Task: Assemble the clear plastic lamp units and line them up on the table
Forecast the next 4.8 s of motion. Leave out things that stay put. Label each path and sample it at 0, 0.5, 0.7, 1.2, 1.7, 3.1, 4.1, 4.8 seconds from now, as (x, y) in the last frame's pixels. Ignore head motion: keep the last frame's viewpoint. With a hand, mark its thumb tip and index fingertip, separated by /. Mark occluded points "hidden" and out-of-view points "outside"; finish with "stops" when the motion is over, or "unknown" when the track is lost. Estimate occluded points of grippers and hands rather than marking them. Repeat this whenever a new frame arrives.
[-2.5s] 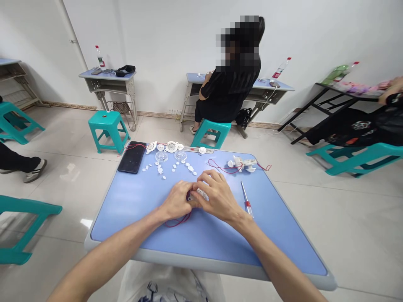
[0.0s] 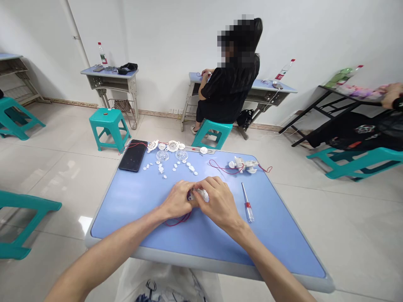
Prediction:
left hand: (197, 200)/(200, 197) (195, 200)/(199, 198) (196, 199)/(199, 198) (197, 199)/(199, 198) (197, 200)/(199, 198) (202, 206)/(200, 188) stops
right hand: (197, 189)/(197, 192) (194, 189)/(194, 192) (195, 189)/(195, 191) (196, 190)/(194, 192) (195, 190)/(196, 192) (208, 156)/(206, 158) (205, 157)/(204, 159) (204, 155)/(199, 155)

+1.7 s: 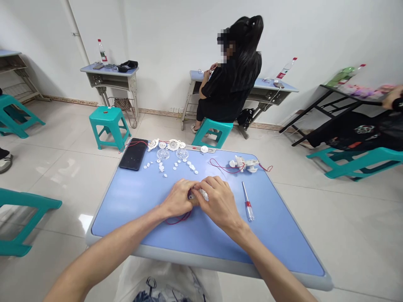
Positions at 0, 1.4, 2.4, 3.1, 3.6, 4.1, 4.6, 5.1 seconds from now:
left hand: (197, 198)/(199, 197) (202, 205)/(201, 187) stops
right hand: (195, 188)/(196, 191) (209, 154)/(207, 157) (205, 156)/(205, 158) (205, 154)/(200, 153) (204, 155)/(201, 156) (206, 157)/(202, 159) (207, 156)/(203, 159) (208, 156)/(203, 156)

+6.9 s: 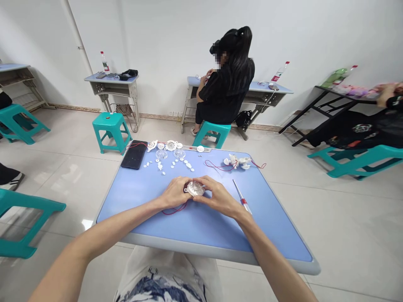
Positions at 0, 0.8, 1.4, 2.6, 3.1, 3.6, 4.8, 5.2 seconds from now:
clear round plastic cover: (195, 188) (198, 189) (198, 188) (199, 187) (198, 187) (198, 186) (201, 154) (202, 156)
left hand: (194, 195)/(197, 187) (188, 191)/(194, 185) (192, 190)/(194, 186) (202, 197)/(196, 184) (202, 197)/(196, 186) (203, 202)/(197, 187) stops
right hand: (192, 197)/(190, 182) (195, 197)/(191, 180) (196, 196)/(191, 182) (193, 194)/(192, 182) (194, 194)/(192, 182) (201, 188)/(194, 181) (199, 158)/(201, 149) (200, 160)/(202, 154)

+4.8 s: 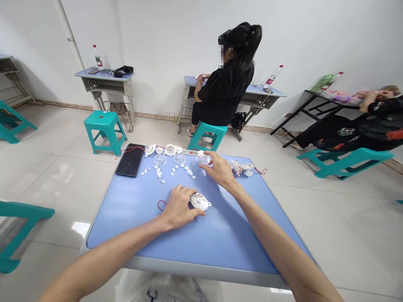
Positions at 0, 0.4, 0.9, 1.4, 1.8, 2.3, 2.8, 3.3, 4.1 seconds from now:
assembled clear lamp units with red cords: (242, 169) (242, 169) (242, 169) (242, 169) (242, 169) (242, 169) (241, 169) (247, 171) (252, 174)
right hand: (201, 164)/(202, 154) (201, 166)/(203, 159) (201, 166)/(204, 160) (202, 165)/(206, 160) (205, 167)/(210, 160) (221, 163)/(219, 160) (231, 169)/(228, 161) (252, 177)/(237, 170) (247, 180)/(239, 171)

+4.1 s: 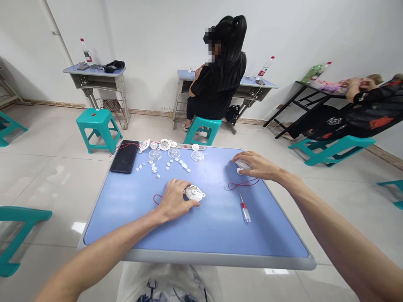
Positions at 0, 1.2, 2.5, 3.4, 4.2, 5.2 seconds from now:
small white plastic gear: hidden hidden hidden hidden (194, 192) (205, 162)
right hand: (239, 170)/(232, 163) (209, 180)/(205, 179) (197, 191)/(194, 195) (198, 192)/(193, 190) (199, 193)/(192, 191) (208, 164)/(205, 163)

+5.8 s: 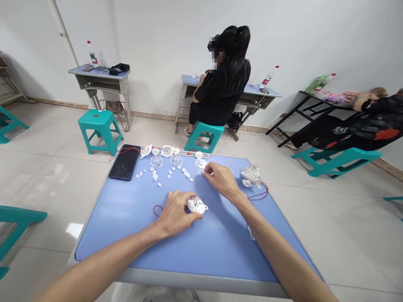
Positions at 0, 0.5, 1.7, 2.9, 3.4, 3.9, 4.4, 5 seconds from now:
right hand: (206, 173)/(205, 173) (206, 173)/(205, 173) (207, 199)/(203, 202) stops

